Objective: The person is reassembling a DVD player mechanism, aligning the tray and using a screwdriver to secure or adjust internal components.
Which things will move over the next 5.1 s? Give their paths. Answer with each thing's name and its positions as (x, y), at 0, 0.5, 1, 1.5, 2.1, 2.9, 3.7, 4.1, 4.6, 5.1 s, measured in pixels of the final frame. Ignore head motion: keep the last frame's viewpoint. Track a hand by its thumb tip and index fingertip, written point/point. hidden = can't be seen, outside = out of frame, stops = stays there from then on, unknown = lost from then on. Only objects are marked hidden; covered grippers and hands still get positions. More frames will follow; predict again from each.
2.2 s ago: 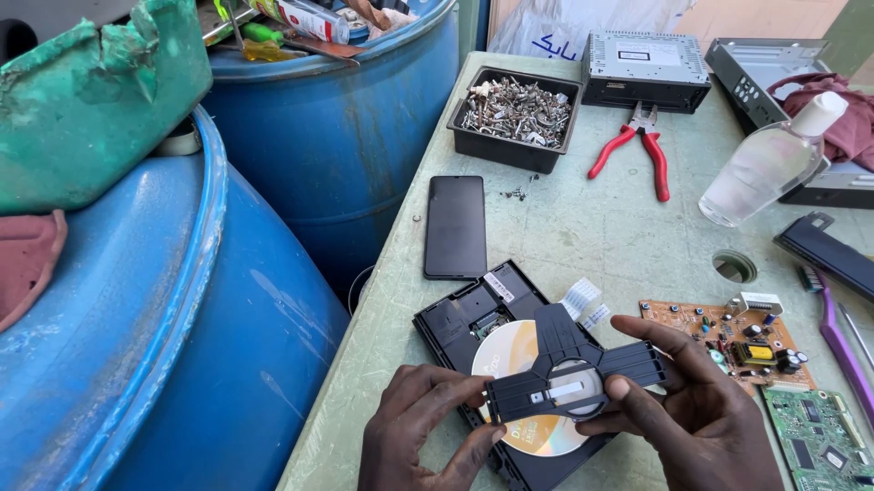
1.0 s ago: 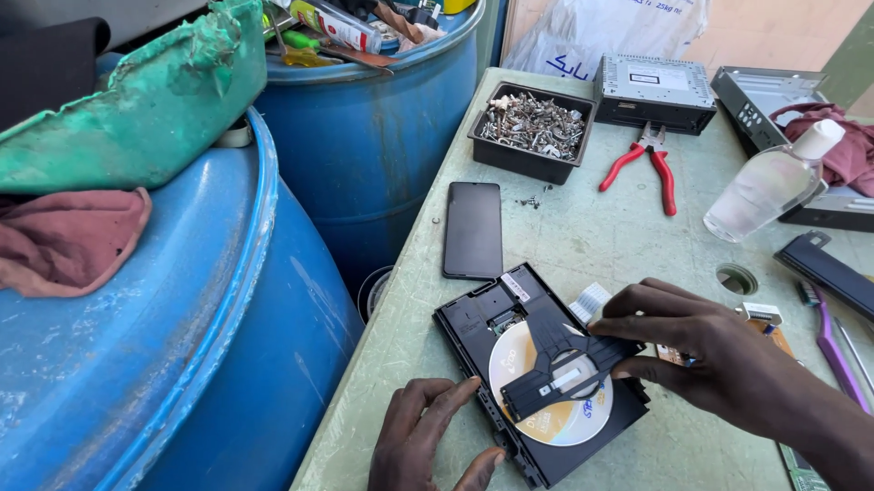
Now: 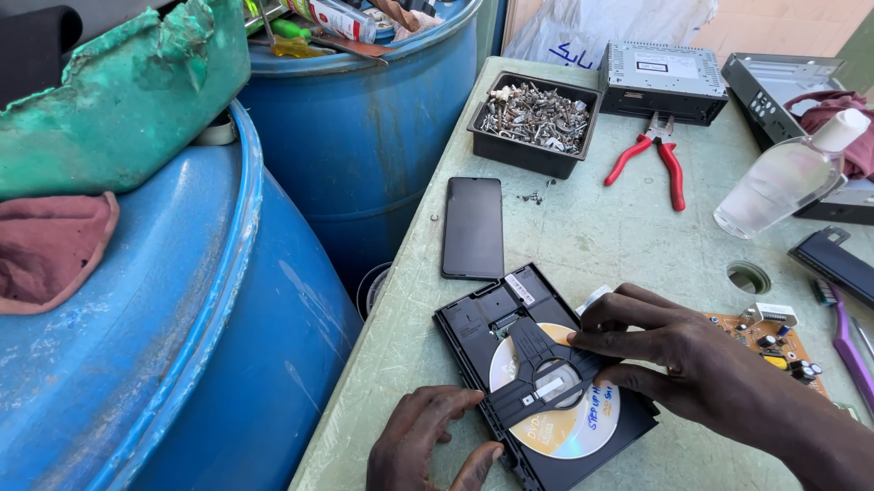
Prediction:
black plastic disc clamp bracket: (552, 381) (542, 388) (536, 379) (559, 384) (581, 389) (578, 391) (578, 389) (578, 389) (574, 383) (578, 380)
black DVD drive mechanism with disc: (544, 375) (545, 385) (543, 387) (570, 388) (586, 385) (580, 376) (583, 374) (582, 374) (582, 374) (570, 377)
clear-handled screwdriver: (867, 348) (867, 348) (867, 348) (867, 348) (867, 348) (867, 348) (867, 348) (867, 348) (867, 348) outside
left hand: (500, 438)/(483, 388) (469, 419)/(473, 364) (457, 386)/(484, 337) (598, 411)/(617, 334) (607, 417)/(638, 389) (610, 422)/(626, 391) (622, 420)/(631, 391) (617, 421)/(630, 389) (606, 412)/(614, 380) (612, 408)/(623, 376)
right hand: (597, 373)/(558, 345) (582, 400)/(561, 368) (573, 412)/(566, 367) (582, 419)/(589, 333) (621, 436)/(629, 390) (616, 426)/(621, 397) (616, 427)/(619, 397) (614, 425)/(621, 396) (650, 419)/(649, 358) outside

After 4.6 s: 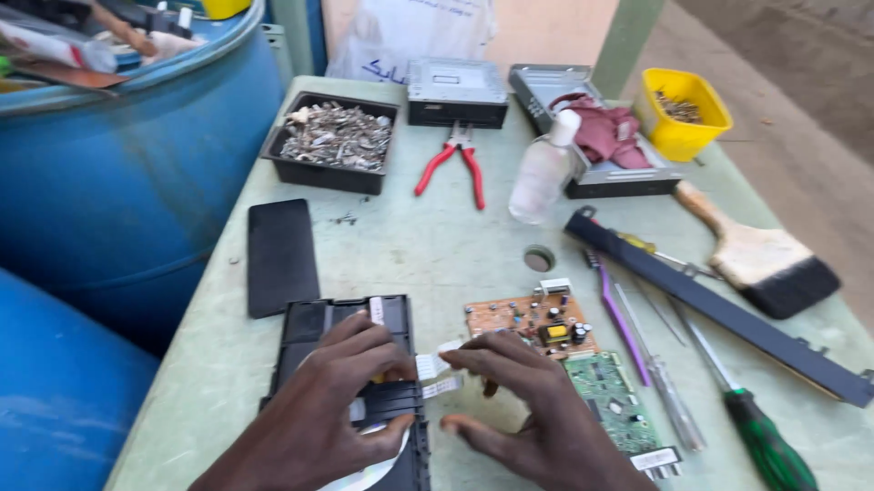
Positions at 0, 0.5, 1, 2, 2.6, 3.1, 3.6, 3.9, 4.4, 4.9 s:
black plastic disc clamp bracket: (374, 404) (378, 400) (373, 408) (403, 361) stops
black DVD drive mechanism with disc: (348, 402) (347, 402) (346, 405) (373, 364) stops
clear-handled screwdriver: (655, 364) (679, 358) (611, 351) (535, 301) (495, 264) (447, 264) (472, 251) (467, 260) (413, 272) (394, 261)
left hand: (411, 423)/(411, 389) (412, 418)/(419, 383) (423, 433)/(420, 389) (446, 374)/(433, 343) (442, 371)/(431, 344) (439, 369)/(431, 344) (442, 371)/(433, 341) (445, 372)/(437, 340) (443, 368)/(437, 338) (441, 367)/(438, 346)
right hand: (441, 420)/(434, 360) (667, 365)/(685, 371) (615, 348)/(608, 341) (555, 260)/(569, 266) (511, 208)/(520, 230) (433, 223)/(450, 241) (475, 188)/(480, 215) (464, 211)/(469, 232) (375, 249)/(407, 263) (347, 254)/(387, 256)

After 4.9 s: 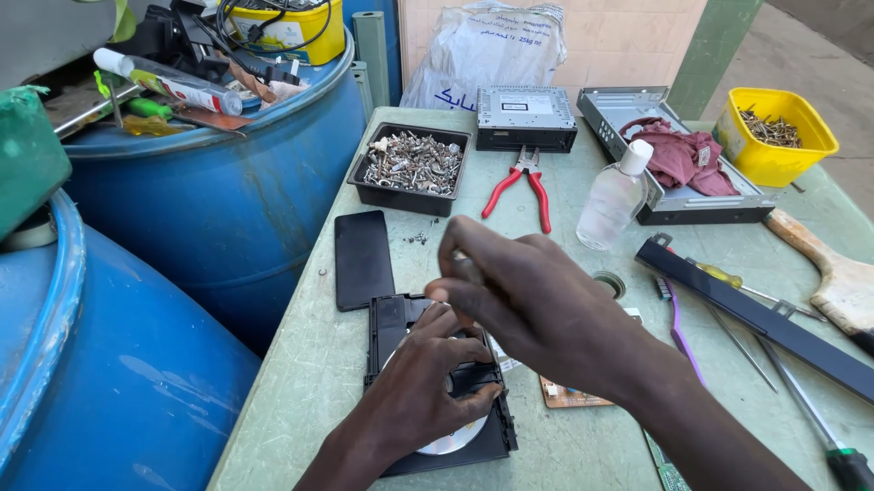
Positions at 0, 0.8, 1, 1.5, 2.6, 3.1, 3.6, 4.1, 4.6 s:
clear-handled screwdriver: (472, 297) (571, 299) (603, 303) (604, 314) (502, 313) (487, 316) (470, 313) (451, 306) (545, 304)
right hand: (430, 287)/(463, 289) (594, 241)/(591, 260) (651, 243)/(640, 264) (650, 258)/(642, 280) (469, 272)/(492, 289) (446, 276)/(475, 293) (425, 285)/(456, 290) (409, 291)/(437, 294) (545, 253)/(549, 277)

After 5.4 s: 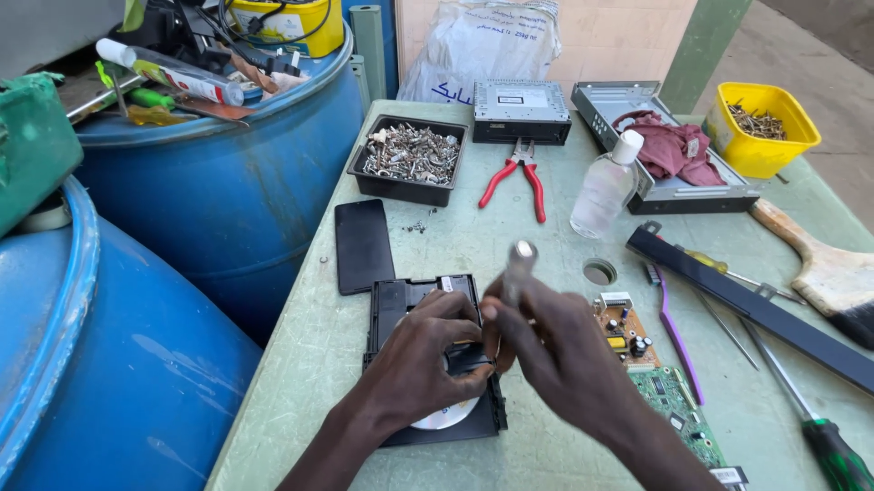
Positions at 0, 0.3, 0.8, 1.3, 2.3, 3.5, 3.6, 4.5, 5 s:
clear-handled screwdriver: (511, 300) (478, 273) (470, 281) (458, 300) (484, 283) (454, 297) (453, 300) (436, 312) (507, 295)
left hand: (491, 369)/(493, 352) (490, 368)/(492, 354) (490, 366)/(481, 361) (487, 369)/(473, 362) (494, 370)/(490, 359) (492, 373)/(478, 344) (491, 370)/(481, 344) (491, 365)/(479, 340) (498, 371)/(495, 353)
right hand: (486, 311)/(487, 338) (458, 279)/(476, 309) (454, 288)/(470, 317) (436, 312)/(420, 301) (465, 293)/(481, 328) (433, 312)/(457, 329) (430, 318)/(449, 331) (419, 330)/(412, 340) (491, 303)/(500, 323)

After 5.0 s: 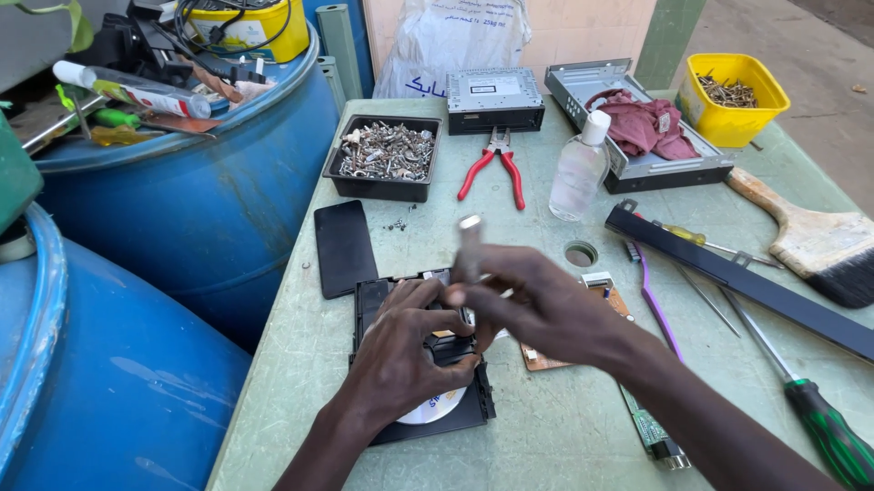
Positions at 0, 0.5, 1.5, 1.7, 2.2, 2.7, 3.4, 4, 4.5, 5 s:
clear-handled screwdriver: (468, 286) (426, 299) (531, 279) (534, 278) (465, 288) (462, 287) (548, 261) (548, 273) (545, 279) (535, 274)
left hand: (476, 361)/(473, 344) (472, 363)/(460, 327) (479, 363)/(471, 335) (478, 363)/(470, 336) (476, 362)/(468, 336) (475, 362)/(467, 340) (479, 357)/(473, 325) stops
right hand: (452, 296)/(465, 315) (404, 316)/(423, 324) (509, 283)/(503, 309) (514, 280)/(506, 314) (445, 295)/(450, 314) (438, 302)/(467, 317) (527, 264)/(514, 291) (529, 282)/(509, 307) (526, 289)/(508, 314) (512, 282)/(499, 307)

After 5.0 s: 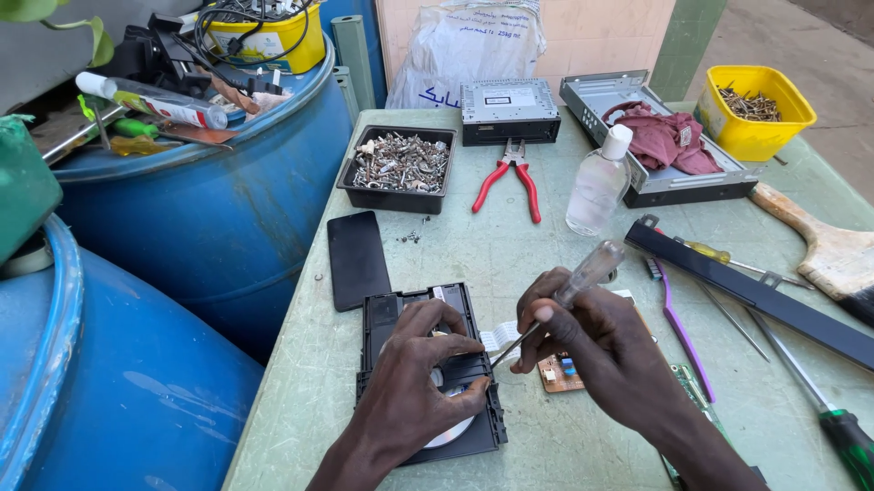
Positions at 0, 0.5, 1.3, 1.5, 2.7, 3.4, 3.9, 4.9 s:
clear-handled screwdriver: (560, 299) (499, 305) (473, 308) (528, 291) (532, 305) (433, 322) (457, 313) (470, 304)
left hand: (486, 383)/(489, 346) (487, 385)/(489, 353) (485, 384)/(484, 364) (486, 389)/(482, 362) (486, 385)/(486, 355) (478, 389)/(485, 362) (485, 389)/(474, 376) (485, 395)/(482, 368)
right hand: (536, 307)/(521, 333) (476, 319)/(482, 342) (458, 326)/(454, 347) (504, 302)/(502, 323) (509, 314)/(505, 346) (411, 337)/(432, 345) (433, 324)/(443, 348) (449, 312)/(456, 338)

